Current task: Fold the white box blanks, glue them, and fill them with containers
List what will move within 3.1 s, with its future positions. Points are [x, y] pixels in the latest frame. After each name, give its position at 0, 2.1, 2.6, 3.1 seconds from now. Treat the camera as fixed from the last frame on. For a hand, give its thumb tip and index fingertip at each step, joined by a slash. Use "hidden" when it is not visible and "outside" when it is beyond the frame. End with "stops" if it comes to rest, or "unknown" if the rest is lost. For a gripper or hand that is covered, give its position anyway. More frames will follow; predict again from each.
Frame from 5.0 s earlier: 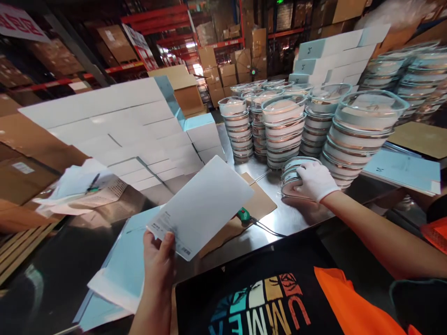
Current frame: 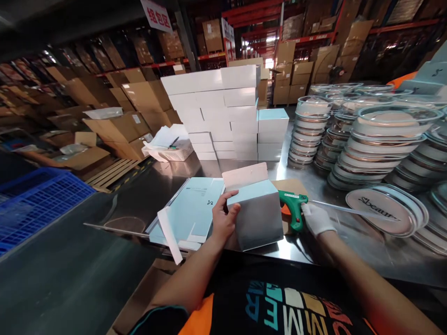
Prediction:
white and light-blue box: [256, 213] [272, 107] [278, 107] [278, 107]
white and light-blue box: [194, 208] [195, 210] [235, 194] [255, 197]
left hand: [239, 202]/[237, 192] [183, 196]/[172, 193] [226, 210]/[237, 196] [253, 220]/[225, 187]

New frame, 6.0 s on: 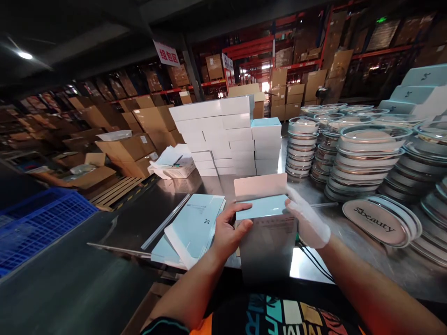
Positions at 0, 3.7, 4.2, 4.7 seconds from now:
white and light-blue box: [265, 233] [252, 232] [255, 225] [264, 228]
green hot glue gun: [298, 238] [283, 224] [308, 201] [299, 219]
left hand: [250, 219]/[249, 207] [246, 221]/[239, 211] [246, 219]/[239, 209] [247, 216]/[243, 207]
right hand: [285, 195]/[276, 184] [275, 229]/[272, 225] [289, 211]/[292, 211] unknown

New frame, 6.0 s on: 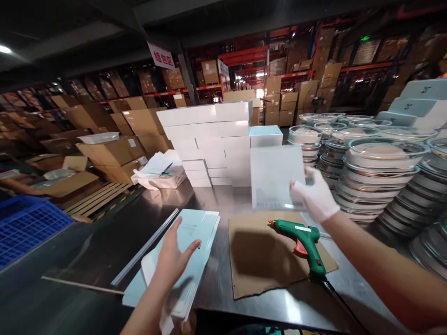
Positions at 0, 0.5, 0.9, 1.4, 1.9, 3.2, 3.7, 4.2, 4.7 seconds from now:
white and light-blue box: [193, 242] [193, 242] [187, 248] [217, 247] [247, 265] [253, 290] [255, 277] [262, 279] [279, 297]
green hot glue gun: [302, 239] [302, 239] [302, 239] [302, 239] [302, 239] hidden hidden [314, 222] [312, 255]
left hand: [195, 237]/[179, 218] [174, 241]/[160, 236] [168, 232]/[163, 227] [194, 244]/[190, 226] [239, 278]/[237, 241] [219, 271]/[215, 241] [245, 258]/[233, 236] [255, 263]/[240, 238] [250, 257]/[241, 230]

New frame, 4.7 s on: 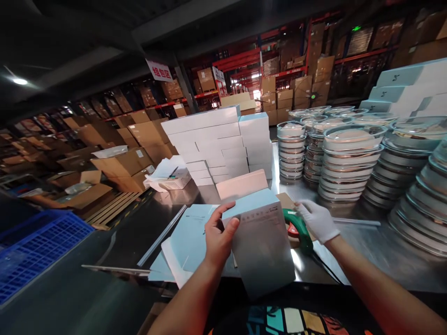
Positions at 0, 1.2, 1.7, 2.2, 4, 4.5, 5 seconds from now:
white and light-blue box: [260, 242] hidden [251, 212] [268, 226] [251, 236] [250, 231] [257, 230]
oval clear-lidded container: [440, 152] [440, 152] [440, 138] hidden hidden hidden hidden
green hot glue gun: [298, 226] [303, 227] [303, 227] [303, 227] [282, 226] [296, 205] [293, 234]
right hand: [294, 203]/[292, 207] [443, 170]/outside outside [302, 219]/[303, 190] [276, 235]/[278, 234] [286, 215]/[286, 218] [273, 203]/[271, 199]

